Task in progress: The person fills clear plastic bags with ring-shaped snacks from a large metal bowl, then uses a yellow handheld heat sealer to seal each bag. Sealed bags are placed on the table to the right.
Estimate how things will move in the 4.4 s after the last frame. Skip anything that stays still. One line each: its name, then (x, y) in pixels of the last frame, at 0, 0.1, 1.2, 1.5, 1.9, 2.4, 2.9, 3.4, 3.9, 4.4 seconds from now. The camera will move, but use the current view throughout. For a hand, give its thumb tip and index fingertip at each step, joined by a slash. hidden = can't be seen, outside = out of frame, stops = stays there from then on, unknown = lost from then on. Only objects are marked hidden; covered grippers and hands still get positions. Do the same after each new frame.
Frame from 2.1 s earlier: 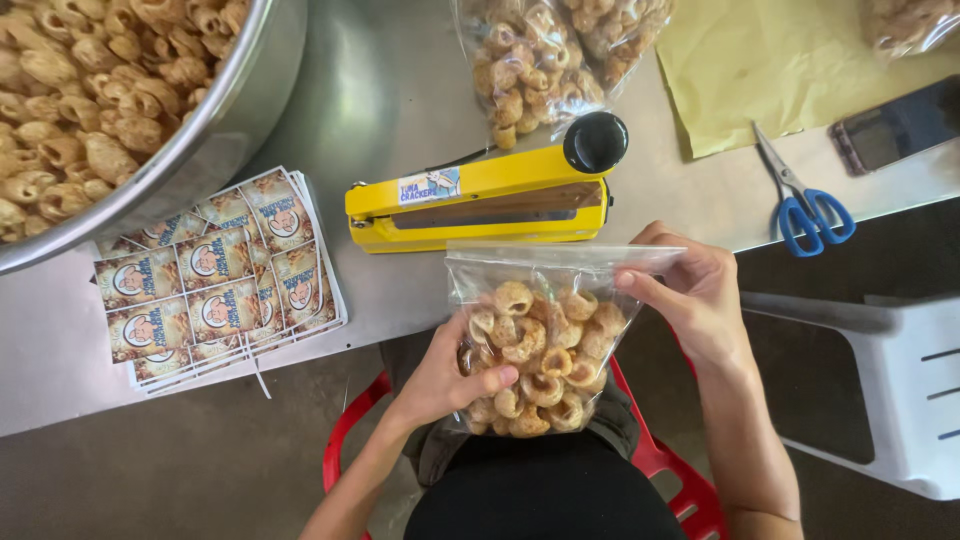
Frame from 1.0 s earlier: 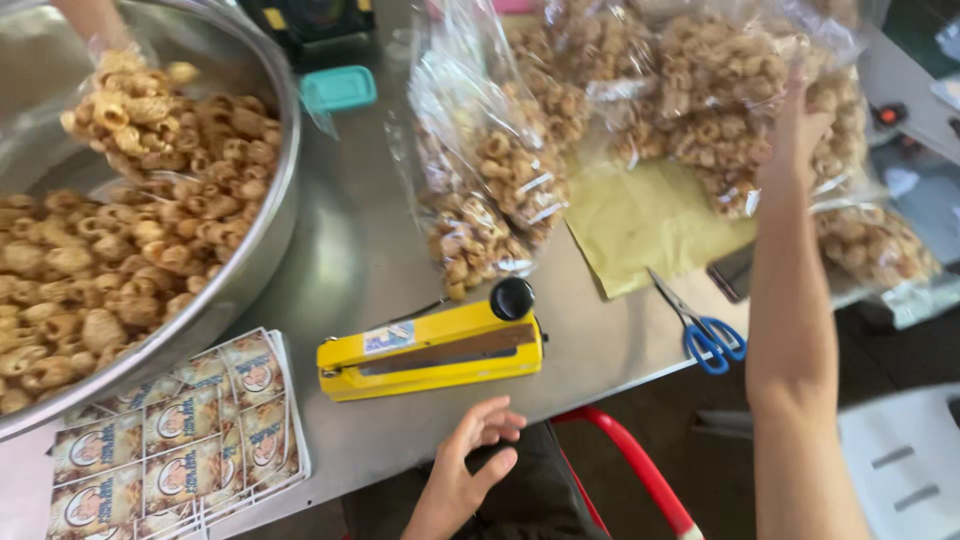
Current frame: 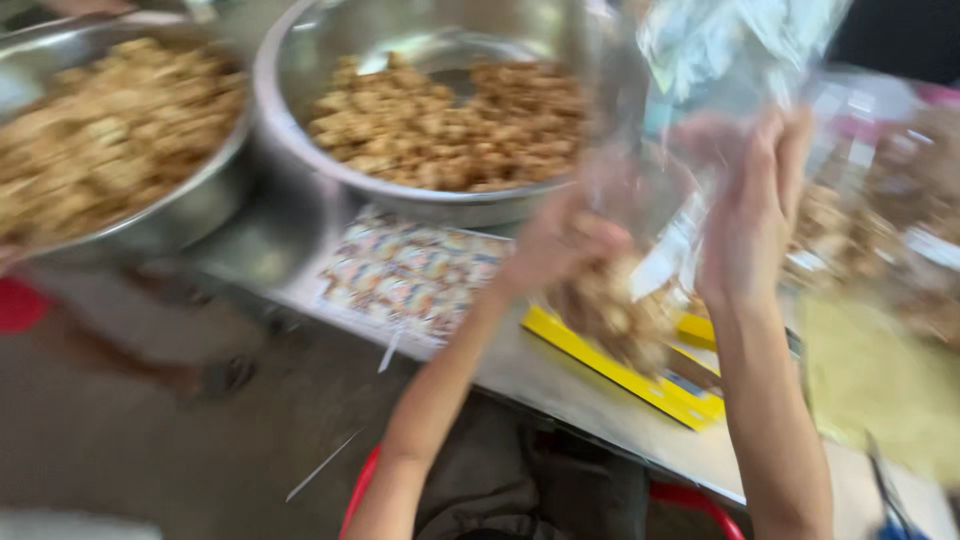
clear bag of ring snacks: (627, 285) (596, 317) (497, 379) (494, 393) (486, 396) (476, 390) (492, 398) (494, 427) (506, 461) (518, 477)
left hand: (624, 239)/(627, 171) (615, 269)/(619, 244) (513, 355)/(506, 365) (486, 345)/(484, 352) (450, 354)/(474, 330) (464, 324)/(471, 325) (458, 324)/(446, 309) (468, 394)/(474, 356) (460, 411)/(456, 399) (500, 397)/(510, 381)
right hand: (768, 131)/(755, 120) (706, 178)/(707, 153) (532, 366)/(535, 365) (552, 379)/(551, 385) (612, 386)/(617, 364) (579, 386)/(601, 387) (594, 395)/(616, 396) (603, 450)/(620, 427) (612, 483)/(628, 489) (644, 460)/(654, 467)

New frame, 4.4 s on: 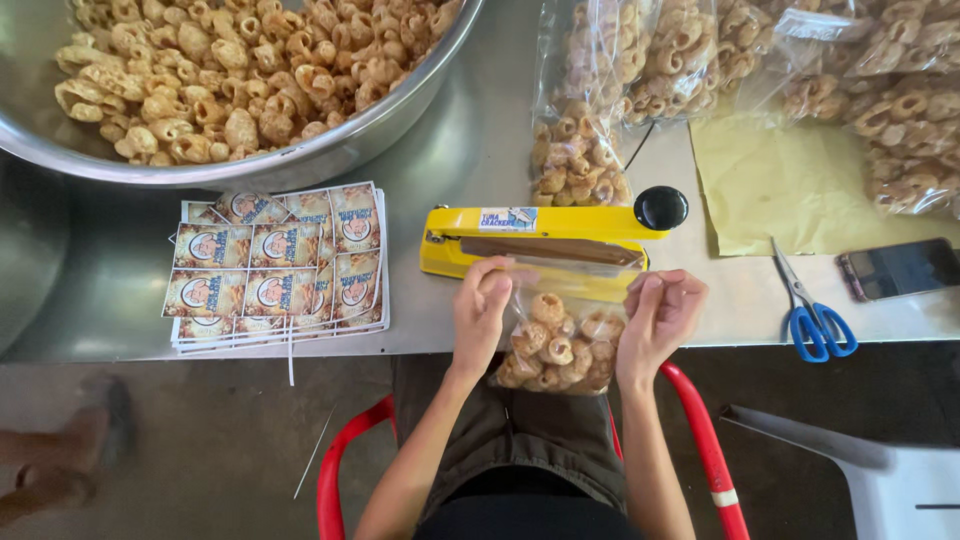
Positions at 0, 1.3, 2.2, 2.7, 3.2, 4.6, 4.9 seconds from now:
yellow heat sealer: (540, 240) (540, 240) (540, 240) (533, 258) (524, 271) (504, 278) (504, 273)
clear bag of ring snacks: (558, 333) (551, 342) (520, 347) (516, 358) (505, 380) (490, 412) (492, 392)
left hand: (509, 277)/(510, 259) (541, 341)/(535, 303) (511, 305)/(522, 305) (502, 315)/(511, 309) (488, 344)/(491, 337) (461, 409)/(466, 367) (465, 379)/(469, 348)
right hand: (654, 276)/(665, 277) (632, 272)/(649, 259) (586, 188)/(589, 163) (581, 228)/(577, 225) (580, 259)/(575, 247) (578, 277)/(568, 258) (583, 252)/(569, 231)

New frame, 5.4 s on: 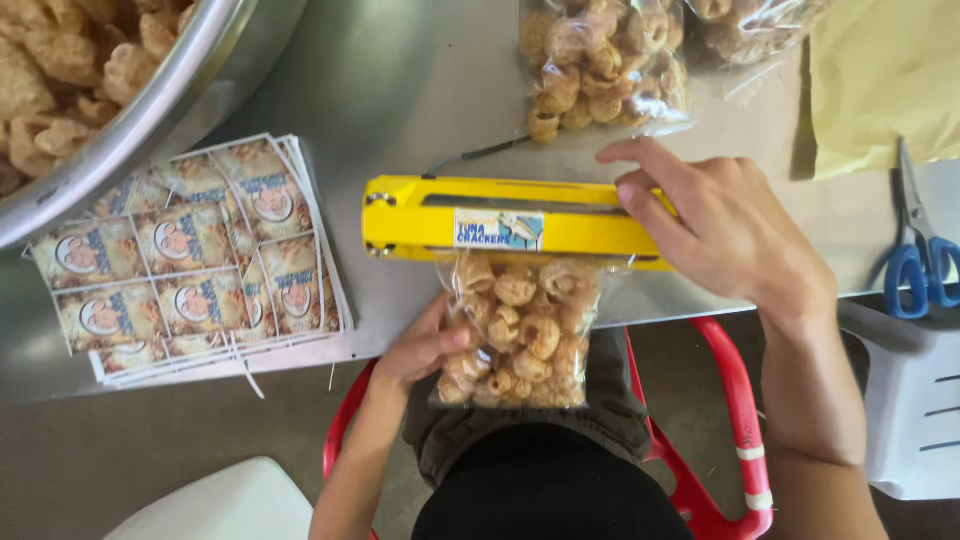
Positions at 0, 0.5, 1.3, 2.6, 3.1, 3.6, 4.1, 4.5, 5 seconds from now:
clear bag of ring snacks: (518, 330) (515, 364) (513, 303) (513, 281) (513, 277) (516, 302) (535, 347) (606, 386) outside
left hand: (467, 337)/(483, 285) (456, 374)/(482, 309) (476, 311)/(488, 258) (475, 257)/(493, 218) (474, 255)/(490, 218) (478, 290)/(500, 238) (513, 341)/(525, 267) (584, 383)/(610, 312) (562, 366)/(592, 308)
right hand: (631, 185)/(611, 154) (640, 213)/(621, 179) (626, 170)/(605, 129) (628, 162)/(635, 136) (626, 179)/(636, 182) (627, 256)/(632, 243) (610, 351)/(632, 340) (676, 394)/(697, 375) outside

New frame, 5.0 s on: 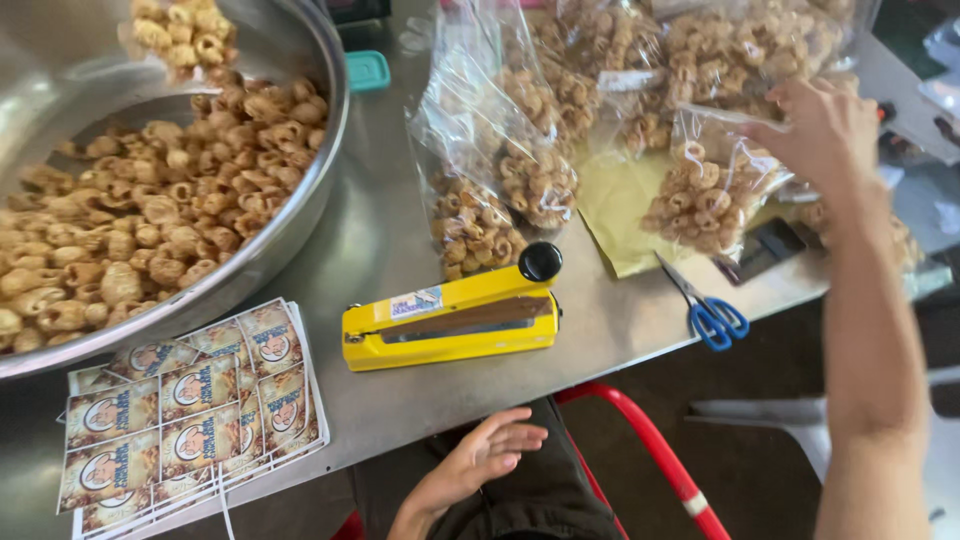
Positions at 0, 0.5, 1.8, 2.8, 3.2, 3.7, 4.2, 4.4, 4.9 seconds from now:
clear bag of ring snacks: (713, 187) (676, 185) stops
clear bag of ring snacks: (535, 172) (523, 178) (397, 352) (377, 387) (383, 394) (487, 409) (516, 411) (497, 405) (490, 411)
left hand: (516, 462)/(532, 415) (503, 461)/(512, 406) (368, 304)/(369, 302) (349, 342)/(333, 320) (347, 371)/(330, 366) (471, 432)/(459, 368) (498, 396)/(503, 374) (481, 377)/(500, 366) (474, 358)/(497, 371)
right hand: (730, 130)/(766, 92) (471, 158)/(472, 153) (449, 280)/(435, 285) (488, 310)/(485, 286) (482, 327)/(484, 319) (549, 355)/(557, 349) (571, 342)/(586, 328) (562, 328)/(576, 309) (563, 227)/(573, 202)

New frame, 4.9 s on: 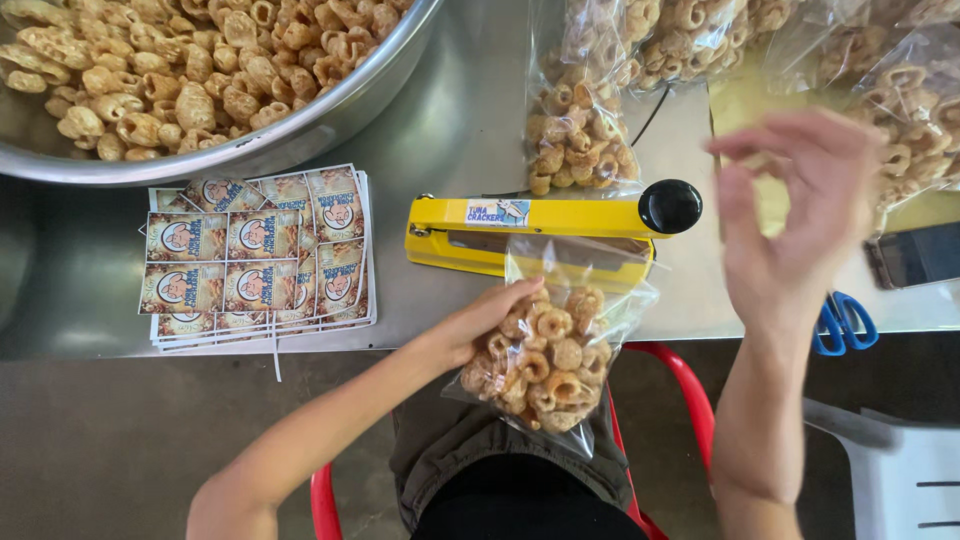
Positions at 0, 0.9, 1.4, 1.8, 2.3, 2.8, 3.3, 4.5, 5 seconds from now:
yellow heat sealer: (533, 233) (529, 249) (523, 269) (514, 274) (522, 259) (524, 253) (505, 286) (527, 244) (529, 246)
clear bag of ring snacks: (547, 345) (513, 334) (507, 338) (506, 351) (505, 338) (506, 341) (507, 369) (516, 327) (510, 329)
left hand: (541, 280)/(559, 298) (494, 272)/(520, 290) (471, 362)/(477, 336) (463, 385)/(465, 350) (471, 339)/(482, 322) (468, 329)/(464, 322) (442, 423)/(470, 381) (485, 304)/(506, 301) (484, 298)/(499, 299)
right hand: (720, 166)/(751, 135) (556, 208)/(563, 215) (560, 229)/(571, 244) (558, 238)/(572, 252) (561, 209)/(572, 223) (567, 190)/(582, 208) (573, 241)/(576, 234) (583, 155)/(590, 156) (631, 228)/(624, 211)

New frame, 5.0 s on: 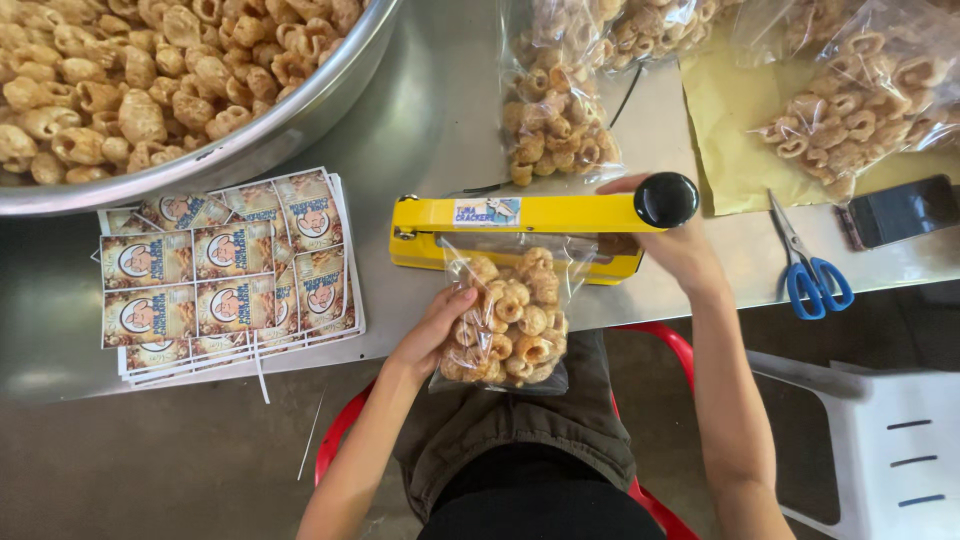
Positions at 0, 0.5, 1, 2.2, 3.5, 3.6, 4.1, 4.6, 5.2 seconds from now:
clear bag of ring snacks: (506, 318) (504, 320) (503, 323) (549, 385) (844, 10) stops
clear bag of ring snacks: (657, 27) (657, 27) (657, 27) (657, 27) outside outside (543, 258) (494, 275) (506, 274)
left hand: (474, 289)/(488, 288) (468, 296)/(475, 295) (467, 300)/(471, 299) (531, 387)/(555, 353) (517, 363)/(552, 328) (514, 349)/(540, 296) (547, 168)/(535, 109) (495, 246)/(452, 223) (435, 246)/(423, 250)
right hand: (617, 206)/(609, 190) (580, 230)/(568, 218) (584, 235)/(570, 220) (609, 358)/(619, 347) outside outside (638, 280)/(677, 245) (548, 258)/(555, 231) (625, 235)/(609, 229)

